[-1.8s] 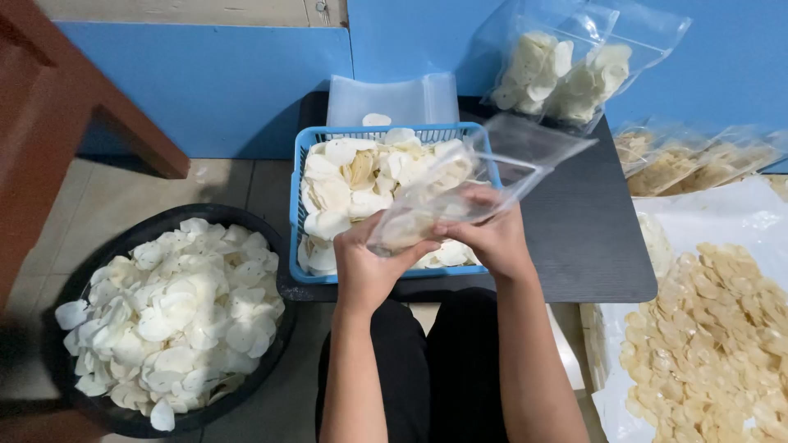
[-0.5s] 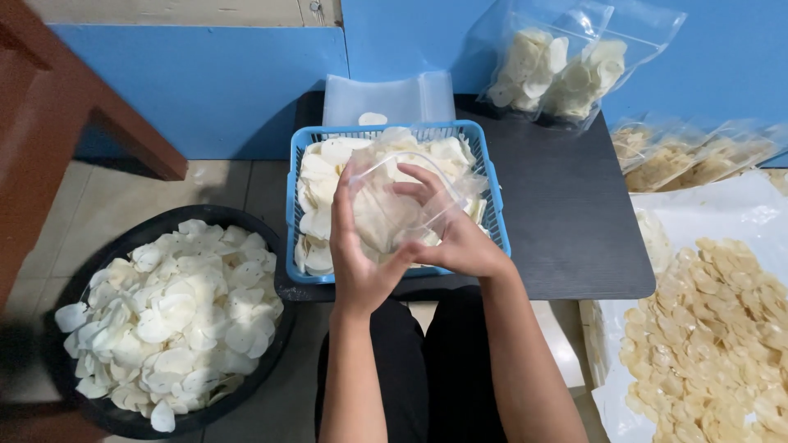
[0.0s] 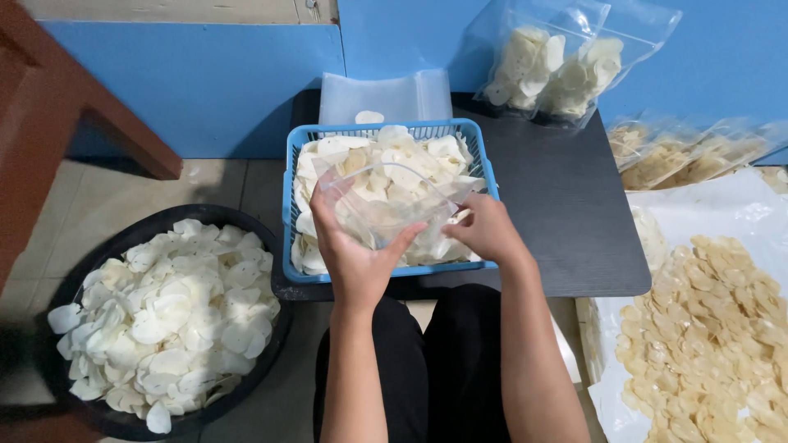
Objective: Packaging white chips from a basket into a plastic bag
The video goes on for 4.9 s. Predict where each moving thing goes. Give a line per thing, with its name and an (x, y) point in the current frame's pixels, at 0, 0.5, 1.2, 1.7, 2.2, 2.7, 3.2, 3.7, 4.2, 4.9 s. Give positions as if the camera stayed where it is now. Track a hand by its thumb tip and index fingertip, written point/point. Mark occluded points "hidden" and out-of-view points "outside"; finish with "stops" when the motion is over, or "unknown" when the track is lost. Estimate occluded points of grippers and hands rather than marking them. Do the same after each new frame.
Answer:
white chip: hidden hidden hidden hidden hidden (462, 184) (389, 212) hidden hidden hidden
right hand: (446, 232)/(456, 213) (459, 203)/(464, 186) (522, 146)/(506, 160) (448, 247)/(461, 241) (445, 245)/(464, 238) (465, 182)/(473, 167) (457, 160)/(449, 129) (472, 235)/(478, 216) (479, 212)/(480, 212) (537, 149)/(553, 135)

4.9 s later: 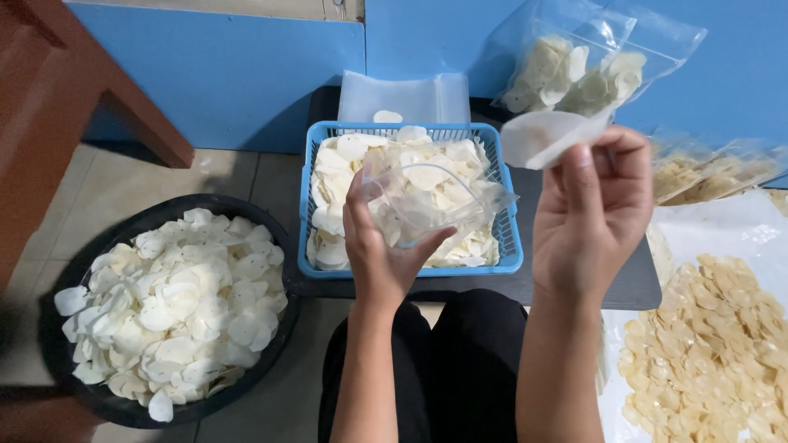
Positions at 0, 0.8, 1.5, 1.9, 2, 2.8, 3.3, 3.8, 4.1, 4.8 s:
clear zip bag: (428, 199) (429, 201) (426, 199) (425, 196) (425, 198) (423, 201) (427, 202) (423, 201) (419, 197) (430, 183)
large white oval chips: (548, 137) (432, 210) hidden hidden hidden hidden hidden hidden hidden hidden
small bunch of white chips: hidden hidden hidden hidden hidden (509, 157) (491, 149) (427, 215) (420, 212) hidden
left hand: (455, 227)/(366, 170) (455, 232)/(364, 168) (457, 228)/(367, 166) (458, 228)/(367, 166) (458, 228)/(367, 167) (457, 230)/(365, 169) (459, 229)/(374, 169) (457, 230)/(368, 169) (452, 224)/(362, 171) (463, 240)/(396, 169)
right hand: (579, 153)/(596, 140) (531, 156)/(516, 159) (471, 248)/(464, 251) (473, 199)/(473, 179) (456, 195)/(452, 178) (502, 162)/(518, 148) (486, 152)/(513, 131) (456, 167)/(443, 143) (495, 183)/(499, 137) (465, 191)/(454, 145)

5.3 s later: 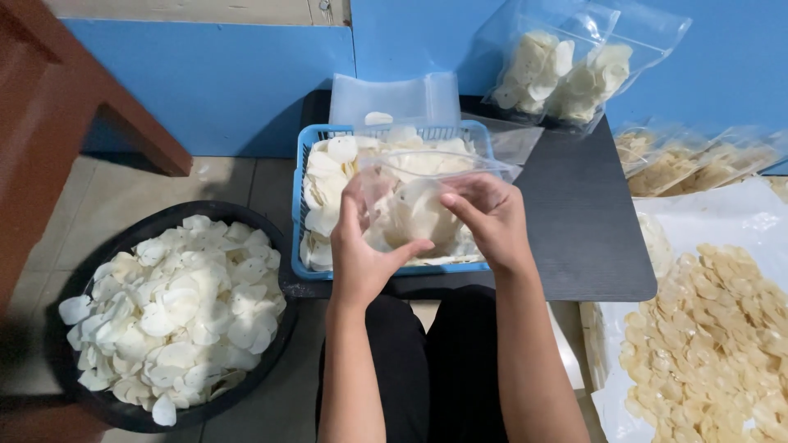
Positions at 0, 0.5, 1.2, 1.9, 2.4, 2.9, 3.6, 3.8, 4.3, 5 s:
clear zip bag: (431, 187) (421, 179) (437, 166) (446, 202) (434, 206) (409, 200) (288, 207) (272, 221) (313, 213) (411, 216)
left hand: (437, 248)/(368, 174) (446, 243)/(400, 191) (389, 204)/(391, 201) (388, 200)/(398, 203) (372, 205)/(388, 194) (344, 200)/(364, 192) (240, 259)/(237, 237) (230, 264)/(223, 242) (260, 245)/(264, 223) (346, 202)/(365, 194)
right hand: (442, 201)/(446, 184) (455, 196)/(436, 162) (478, 186)/(474, 187) (457, 225)/(455, 227) (413, 242)/(420, 184) (486, 193)/(483, 175) (374, 240)/(388, 191) (359, 266)/(349, 215) (417, 205)/(409, 188) (480, 212)/(476, 195)

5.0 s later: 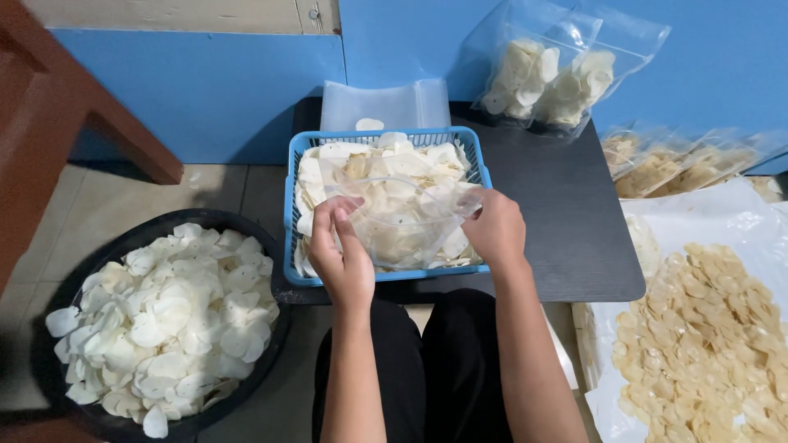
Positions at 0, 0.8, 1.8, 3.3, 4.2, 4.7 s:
clear zip bag: (400, 221) (394, 221) (369, 216) (383, 215) (390, 208) (377, 213)
left hand: (336, 209)/(355, 201) (330, 208)/(353, 204) (332, 209)/(348, 208) (414, 256)/(342, 185) (409, 254)/(355, 188) (424, 265)/(358, 182)
right hand: (470, 217)/(466, 200) (454, 243)/(473, 233) (374, 180)/(370, 166) (398, 214)/(395, 183) (390, 210)/(394, 201) (386, 227)/(384, 171)

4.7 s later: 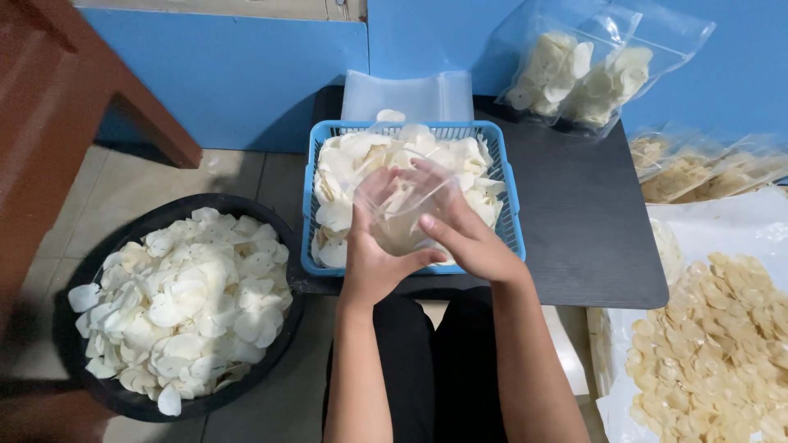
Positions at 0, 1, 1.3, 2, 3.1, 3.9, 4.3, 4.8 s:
clear zip bag: (406, 203) (405, 185) (409, 184) (410, 210) (417, 203) (411, 210) (416, 213) (420, 218)
thin stack of white chips: hidden hidden hidden hidden (508, 145) (403, 222) hidden hidden
left hand: (453, 257)/(388, 170) (356, 200)/(368, 183) (427, 218)/(386, 175) (351, 201)/(379, 196) (360, 221)/(379, 194) (355, 214)/(384, 195) (356, 214)/(382, 194) (358, 216)/(390, 199)
right hand: (416, 217)/(415, 160) (451, 182)/(430, 174) (441, 225)/(432, 174) (492, 198)/(484, 183) (528, 149)/(550, 135) (456, 150)/(416, 146) (496, 182)/(492, 174) (431, 176)/(423, 145)

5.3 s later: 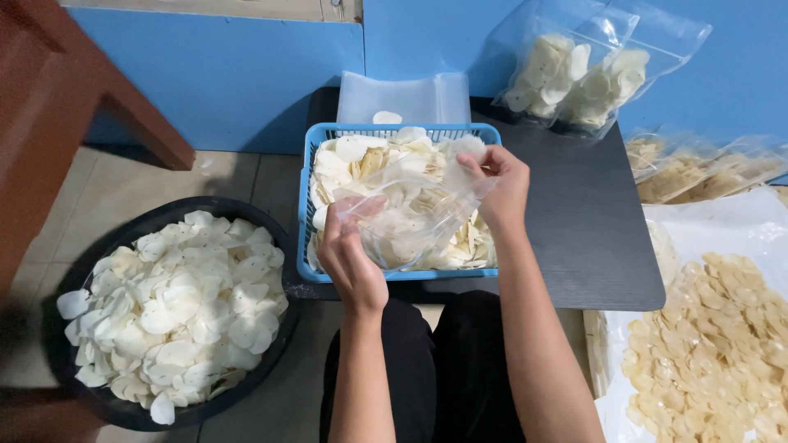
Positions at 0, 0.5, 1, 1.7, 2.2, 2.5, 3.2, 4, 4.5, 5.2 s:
clear zip bag: (410, 221) (415, 217) (408, 218) (412, 213) (402, 213) (403, 214) (407, 201) (411, 212) (423, 208) (425, 209)
small bunch of white chips: (465, 155) (462, 158) (428, 188) hidden hidden hidden hidden hidden hidden hidden
left hand: (358, 219)/(378, 200) (357, 220)/(389, 205) (356, 225)/(381, 200) (361, 219)/(389, 202) (359, 216)/(386, 198) (360, 214)/(386, 198) (386, 213)/(385, 179) (433, 263)/(384, 182) (442, 251)/(383, 179) (448, 252)/(397, 191)
right hand: (459, 157)/(471, 158) (452, 157)/(478, 153) (455, 183)/(450, 187) (434, 183)/(438, 179) (409, 169)/(474, 218) (403, 169)/(465, 213) (473, 194)/(418, 153) (413, 264)/(420, 175) (436, 165)/(446, 142) (482, 143)/(487, 133)

